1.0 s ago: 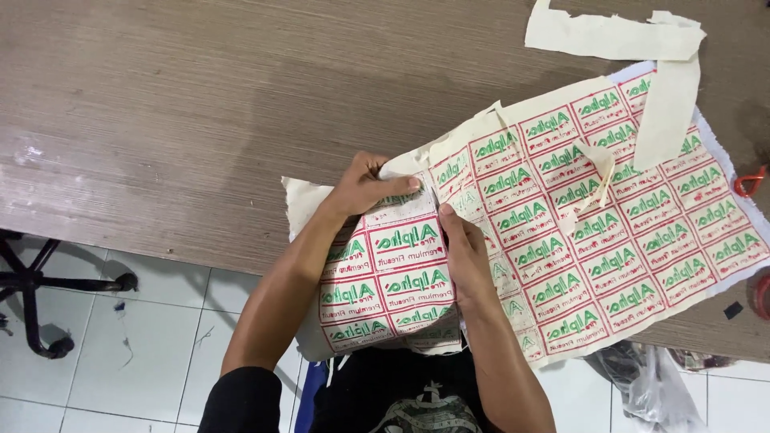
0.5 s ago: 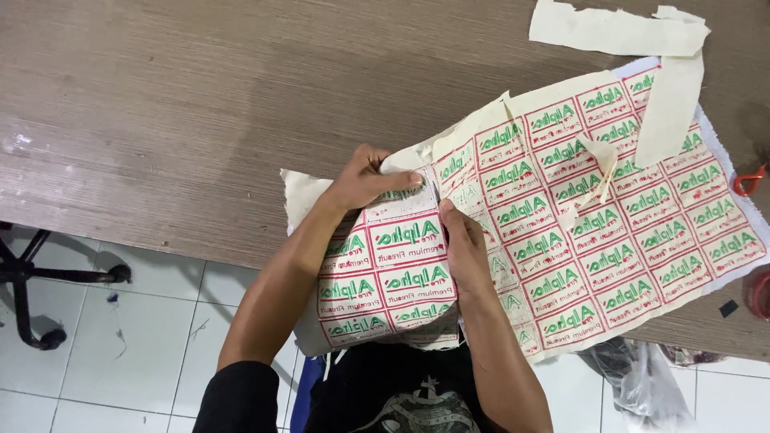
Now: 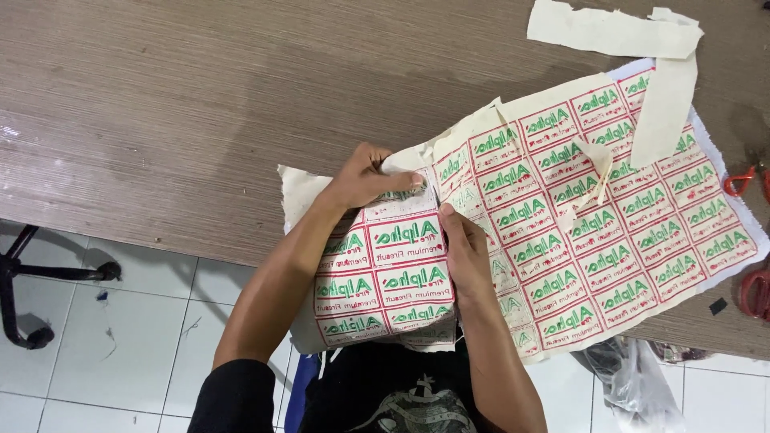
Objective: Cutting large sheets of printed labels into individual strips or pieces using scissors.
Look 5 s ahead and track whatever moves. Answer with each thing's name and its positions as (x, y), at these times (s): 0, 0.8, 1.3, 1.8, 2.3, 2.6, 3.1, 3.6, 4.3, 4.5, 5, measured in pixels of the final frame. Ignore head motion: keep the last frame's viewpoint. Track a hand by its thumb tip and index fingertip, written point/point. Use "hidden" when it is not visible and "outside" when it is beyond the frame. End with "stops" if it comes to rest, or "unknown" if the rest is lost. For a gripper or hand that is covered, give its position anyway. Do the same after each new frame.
small metal snip scissors: (438, 201) (437, 196) (435, 189) (436, 187) (436, 187) (438, 188) (437, 180) (434, 171) (449, 198) (440, 195) (432, 174)
left hand: (424, 181)/(394, 193) (420, 182)/(395, 193) (422, 182)/(392, 194) (421, 181)/(394, 193) (428, 183)/(398, 195) (430, 184)/(400, 195) (431, 187)/(399, 193) (425, 188)/(397, 194) (418, 183)/(417, 182) (419, 190)/(425, 179) (423, 168)/(398, 198)
right hand: (444, 205)/(433, 239) (446, 202)/(432, 240) (438, 189)/(426, 224) (438, 186)/(426, 222) (443, 192)/(435, 228) (443, 194)/(435, 230) (446, 184)/(434, 221) (438, 175)/(427, 202) (459, 197)/(449, 222) (449, 180)/(439, 217) (438, 175)/(428, 211)

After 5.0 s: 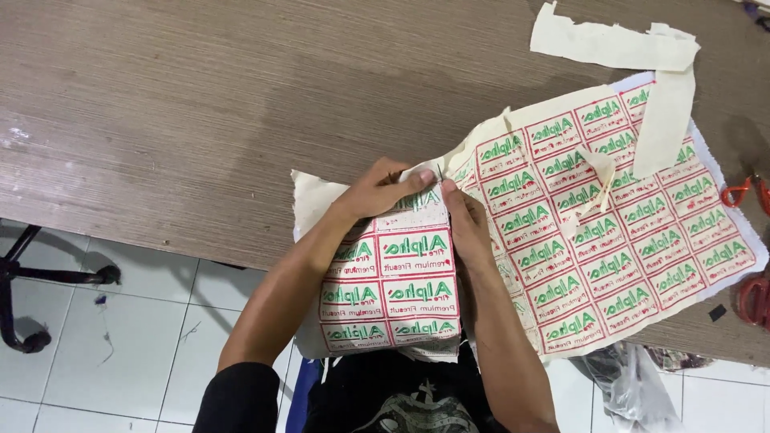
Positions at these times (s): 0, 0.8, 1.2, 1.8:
two-column strip of printed labels: (377, 268) (377, 266) (375, 258) (353, 206)
small metal snip scissors: (443, 180) (445, 175) (452, 208) (489, 221)
left hand: (435, 175)/(410, 204) (440, 187)/(404, 206) (421, 178)/(411, 173) (415, 252)/(407, 199)
right hand: (449, 182)/(437, 217) (450, 176)/(434, 210) (434, 216)/(433, 225) (477, 225)/(467, 206)

